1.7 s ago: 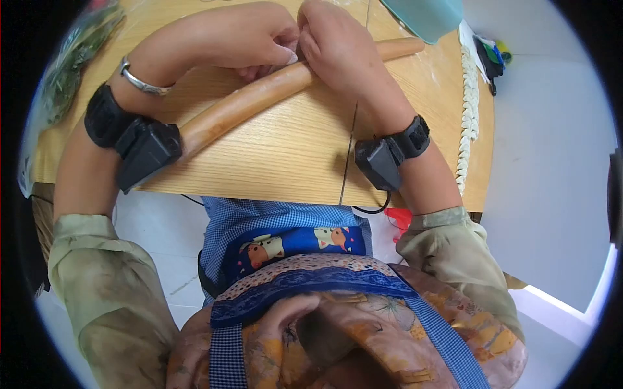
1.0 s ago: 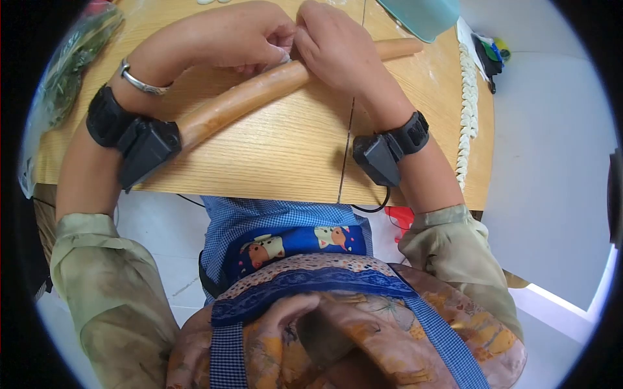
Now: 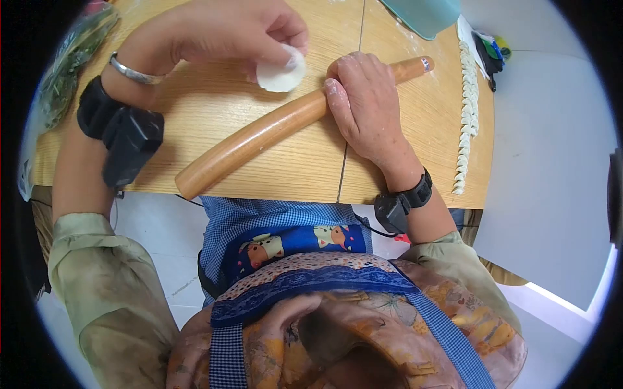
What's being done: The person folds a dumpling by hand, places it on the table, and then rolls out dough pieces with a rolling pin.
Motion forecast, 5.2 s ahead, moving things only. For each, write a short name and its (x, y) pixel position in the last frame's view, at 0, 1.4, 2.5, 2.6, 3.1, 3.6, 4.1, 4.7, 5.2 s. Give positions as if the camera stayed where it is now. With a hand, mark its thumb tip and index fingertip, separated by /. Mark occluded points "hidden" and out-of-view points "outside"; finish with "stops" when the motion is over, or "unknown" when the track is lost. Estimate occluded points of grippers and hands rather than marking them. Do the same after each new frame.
wooden rolling pin: hidden (310, 102) (311, 110) (312, 110) (312, 110) (310, 107) (292, 69) (308, 106) (299, 94)
round dough wrapper: (281, 70) (274, 86) (268, 80) (265, 83) (268, 81) (268, 80) (267, 68) (276, 74) (275, 79)
left hand: (287, 67)/(286, 62) (268, 66)/(265, 51) (259, 71)/(273, 56) (266, 71)/(277, 54) (263, 65)/(269, 56) (273, 63)/(268, 59) (270, 58)/(265, 53) (276, 66)/(277, 58) (277, 67)/(271, 60)

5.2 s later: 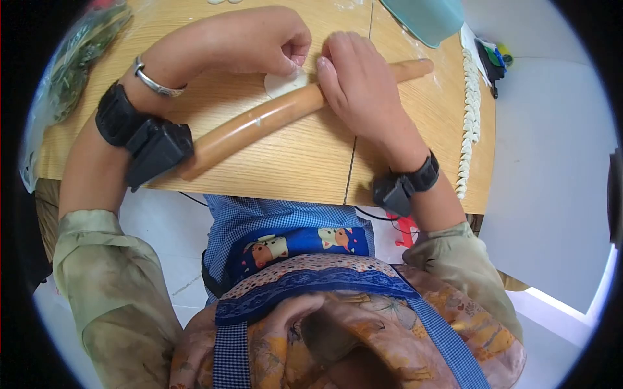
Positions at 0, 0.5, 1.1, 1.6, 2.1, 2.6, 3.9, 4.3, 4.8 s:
wooden rolling pin: (309, 98) (306, 94) (317, 109) (307, 90) (310, 98) (318, 106) (313, 97) (324, 108) (324, 108)
round dough wrapper: (286, 84) (284, 79) (291, 83) (287, 73) (287, 74) (287, 76) (293, 72) (292, 75) (298, 80)
left hand: (288, 72)/(283, 65) (285, 64)/(279, 58) (288, 70)/(285, 63) (284, 60)/(274, 55) (285, 58)/(273, 54) (290, 68)/(288, 58) (284, 57)/(276, 53) (299, 58)/(299, 50) (298, 69)/(306, 62)
right hand: (319, 63)/(330, 57) (317, 59)/(330, 52) (329, 100)/(340, 89) (318, 62)/(327, 54) (321, 78)/(334, 67) (327, 105)/(337, 89) (325, 63)/(335, 54) (336, 96)/(345, 88) (337, 96)/(344, 90)

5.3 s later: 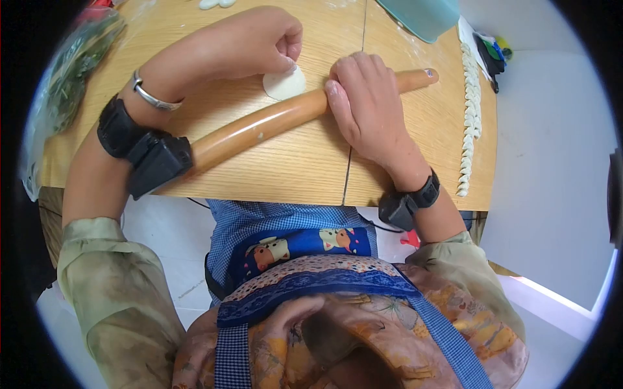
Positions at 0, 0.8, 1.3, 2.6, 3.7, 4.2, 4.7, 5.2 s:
wooden rolling pin: (311, 105) (313, 110) (315, 114) (292, 75) (317, 116) (310, 101) (326, 119) (347, 118)
round dough wrapper: (284, 83) (283, 82) (283, 82) (269, 66) (296, 86) (292, 82) (294, 81) (291, 52)
left hand: (285, 65)/(283, 57) (282, 65)/(285, 60) (287, 70)/(291, 64) (285, 49)/(269, 49) (283, 77)/(279, 70) (279, 70)/(273, 65) (280, 67)/(276, 63) (291, 31)/(289, 31)
right hand: (328, 88)/(336, 83) (327, 105)/(336, 85) (323, 110)/(332, 92) (298, 32)/(307, 30) (327, 106)/(332, 97) (324, 69)/(331, 64) (336, 106)/(346, 90) (337, 112)/(348, 97)

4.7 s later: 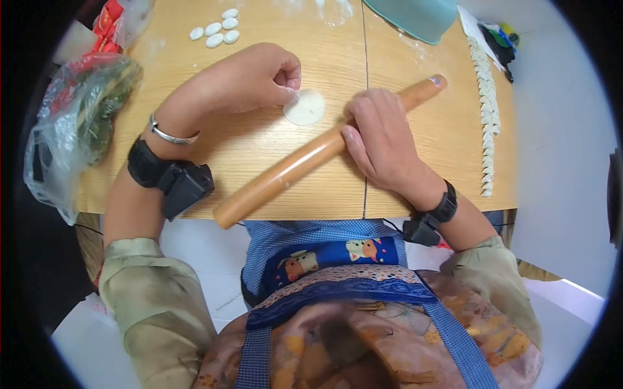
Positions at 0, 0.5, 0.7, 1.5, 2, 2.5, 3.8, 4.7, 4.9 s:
wooden rolling pin: (336, 140) (355, 137) (356, 140) (359, 138) (359, 141) (362, 139) (325, 137) (330, 145) (329, 143)
round dough wrapper: (304, 107) (294, 83) (251, 81) hidden hidden hidden hidden hidden hidden
small white dough piece: (212, 29) (212, 29) (212, 29) (207, 20) (203, 15) (261, 38) (310, 127) (306, 130) (301, 130)
left hand: (289, 96)/(285, 92) (290, 63)/(289, 62) (249, 64)/(254, 60) (215, 29)/(216, 18) (202, 10)/(201, 11) (263, 26)/(262, 28) (308, 119)/(304, 119) (303, 126)/(304, 115) (294, 118)/(289, 109)
right hand: (344, 127)/(351, 111) (346, 132)/(353, 118) (347, 132)/(352, 120) (347, 130)/(351, 124) (347, 131)/(350, 125) (347, 133)/(353, 127) (330, 110)/(336, 103) (335, 128)/(345, 117) (334, 126)/(344, 115)

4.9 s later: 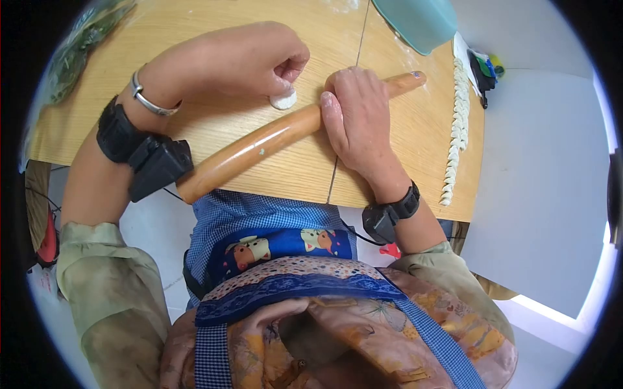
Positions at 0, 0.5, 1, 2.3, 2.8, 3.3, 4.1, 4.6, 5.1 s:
wooden rolling pin: (309, 119) (296, 91) (310, 117) (309, 117) (304, 105) (317, 130) (297, 98) (310, 122) (299, 100)
small white dough piece: (283, 98) (284, 98) (284, 99) (280, 96) (283, 97) (281, 97) (281, 95) (280, 94) (288, 85)
left hand: (279, 85)/(277, 74) (286, 73)/(290, 74) (278, 87)/(281, 76) (283, 88)/(282, 81) (284, 86)/(283, 79) (283, 84)/(283, 78) (284, 83)/(283, 78) (286, 75)/(284, 72) (297, 74)/(282, 79)
right hand: (319, 101)/(330, 93) (305, 52)/(315, 50) (323, 105)/(333, 97) (320, 109)/(332, 98) (312, 83)/(324, 73) (323, 122)/(334, 109) (303, 60)/(314, 55) (319, 114)/(331, 103) (308, 71)/(318, 63)

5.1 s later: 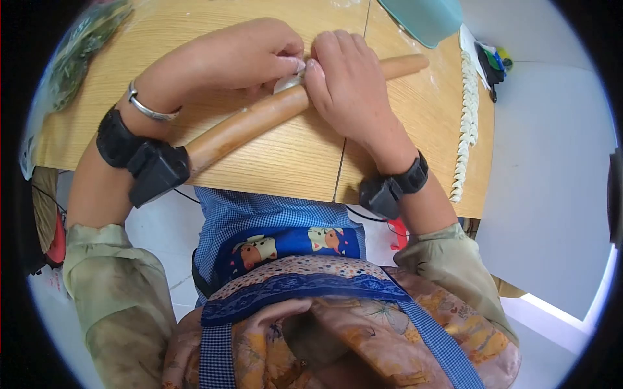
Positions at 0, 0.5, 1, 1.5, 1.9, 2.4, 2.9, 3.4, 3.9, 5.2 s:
wooden rolling pin: (301, 97) (314, 117) (295, 88) (317, 126) (297, 88) (313, 111) (298, 85) (314, 109) (300, 87) (293, 74)
small white dough piece: (288, 83) (288, 89) (284, 76) (280, 91) (277, 79) (287, 85) (283, 76) (284, 88) (279, 73) hidden
left hand: (297, 71)/(282, 76) (284, 74)/(282, 67) (300, 55)/(280, 73) (283, 79)/(277, 70) (306, 52)/(278, 70) (282, 76)/(280, 69) (298, 58)/(281, 72) (286, 77)/(282, 70) (300, 47)/(278, 60) (291, 54)/(281, 57)
right hand: (309, 67)/(319, 59) (324, 105)/(335, 96) (298, 49)/(308, 43) (328, 118)/(338, 107) (300, 47)/(310, 40) (323, 90)/(334, 81) (304, 39)/(312, 37) (328, 89)/(340, 85) (306, 49)/(318, 45) (296, 31)/(302, 39)

